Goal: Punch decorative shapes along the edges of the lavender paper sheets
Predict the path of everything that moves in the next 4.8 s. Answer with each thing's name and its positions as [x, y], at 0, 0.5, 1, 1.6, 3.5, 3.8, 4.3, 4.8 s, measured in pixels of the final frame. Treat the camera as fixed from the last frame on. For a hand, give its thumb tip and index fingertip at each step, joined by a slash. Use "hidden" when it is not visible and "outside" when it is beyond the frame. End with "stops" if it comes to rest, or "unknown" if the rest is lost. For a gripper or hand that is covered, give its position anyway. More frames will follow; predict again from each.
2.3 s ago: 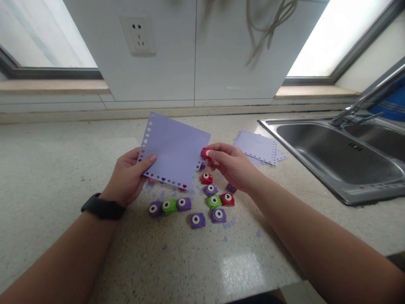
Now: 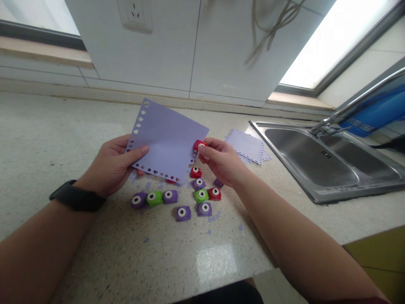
lavender paper sheet with punched edges: [166, 142] [167, 142] [168, 145] [168, 150] hidden [171, 157] [170, 156] [159, 156]
red craft punch: [199, 146] [199, 146] [200, 146] [208, 148] [215, 151] [215, 155] [214, 158] [209, 166]
right hand: [198, 147]/[197, 147] [199, 146]/[199, 146] [199, 146]/[199, 147] [201, 150]/[207, 147] [203, 163]/[215, 150] [204, 168]/[219, 154] [205, 169]/[218, 157] [202, 177]/[215, 165]

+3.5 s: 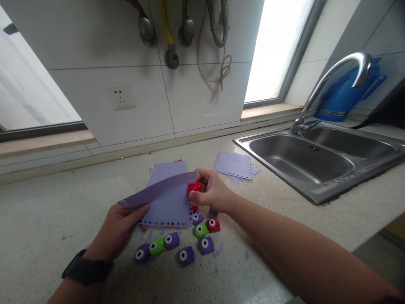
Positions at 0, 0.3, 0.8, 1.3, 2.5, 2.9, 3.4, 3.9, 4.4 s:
lavender paper sheet with punched edges: hidden [164, 201] [163, 201] [152, 205] [170, 243] [165, 251] [164, 255] [168, 266] [167, 269]
red craft punch: [195, 188] [195, 192] [195, 195] [192, 204] [190, 229] [184, 234] [183, 234] [187, 247] [186, 250]
right hand: [186, 203]/[196, 186] [187, 207]/[199, 190] [189, 208]/[198, 193] [188, 215]/[196, 202] [183, 243]/[186, 224] [178, 245]/[186, 231] [178, 253]/[192, 234] [179, 260]/[197, 250] [175, 265]/[193, 251]

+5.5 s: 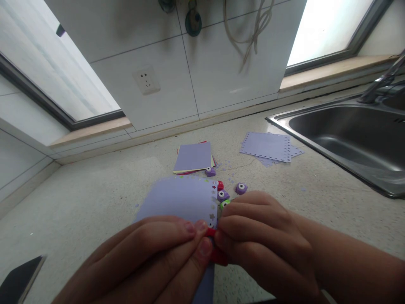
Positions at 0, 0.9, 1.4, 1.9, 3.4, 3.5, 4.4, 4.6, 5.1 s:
lavender paper sheet with punched edges: hidden hidden [181, 218] [168, 218] [172, 282] [173, 285] [174, 277] [172, 261] [171, 196]
red craft punch: [216, 246] [205, 230] [212, 204] [229, 163] hidden hidden [231, 181] stops
right hand: [224, 242]/[233, 271] [220, 231]/[220, 243] [213, 210]/[217, 210] [225, 166]/[236, 163] [198, 182]/[204, 192] [193, 192]/[199, 200] [180, 221]/[189, 212] [183, 211]/[191, 204] [206, 165]/[213, 165]

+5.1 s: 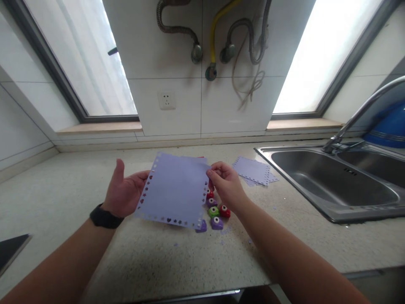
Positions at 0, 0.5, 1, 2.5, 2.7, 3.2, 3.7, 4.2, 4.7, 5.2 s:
lavender paper sheet with punched edges: [176, 190] [184, 170] [179, 174] [177, 170] [175, 167] [171, 171] [171, 172] [172, 173] [185, 172] [183, 184]
purple craft punch: [205, 181] [205, 181] [205, 181] [210, 170] [212, 164] [213, 162] [214, 165] [202, 180] [209, 170] [205, 176]
left hand: [123, 160]/[157, 175] [176, 184]/[179, 185] [177, 185]/[173, 200] [176, 183]/[174, 192] [175, 183]/[172, 194] [174, 181]/[172, 194] [173, 181]/[172, 191] [175, 184]/[177, 193] [171, 181]/[171, 176] [174, 188]/[178, 183]
right hand: [207, 171]/[211, 173] [211, 167]/[217, 170] [209, 172]/[211, 173] [208, 171]/[209, 169] [211, 168]/[212, 162] [213, 169]/[217, 160] [211, 174]/[217, 161] [202, 193]/[203, 176] [207, 179]/[210, 167] [203, 184]/[204, 170]

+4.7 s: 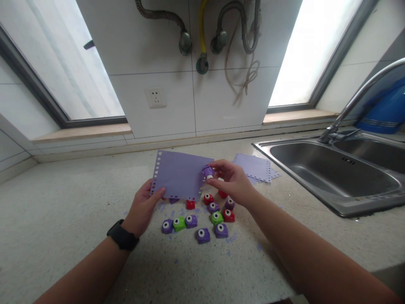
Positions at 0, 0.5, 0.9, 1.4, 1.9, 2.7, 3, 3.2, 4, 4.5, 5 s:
lavender paper sheet with punched edges: [181, 176] [180, 189] [179, 193] [176, 192] [176, 192] [175, 192] [176, 192] [175, 192] [173, 192] [174, 191] [178, 193]
purple craft punch: [208, 172] [204, 179] [208, 179] [209, 179] [208, 180] [207, 184] [208, 182] [207, 183] [205, 177] [207, 172] [210, 173]
left hand: [165, 188]/[166, 181] [169, 195]/[174, 188] [170, 192]/[175, 188] [168, 191]/[172, 187] [168, 192]/[172, 188] [166, 192]/[170, 187] [166, 192]/[170, 187] [166, 192]/[169, 188] [167, 193]/[166, 187] [169, 192]/[167, 189] [173, 193]/[172, 189]
right hand: [206, 182]/[208, 168] [202, 188]/[203, 173] [207, 190]/[208, 174] [210, 188]/[206, 174] [208, 189]/[205, 175] [208, 192]/[205, 178] [209, 192]/[206, 177] [209, 193]/[206, 178] [203, 188]/[202, 170] [206, 175]/[203, 168] [206, 177]/[208, 167]

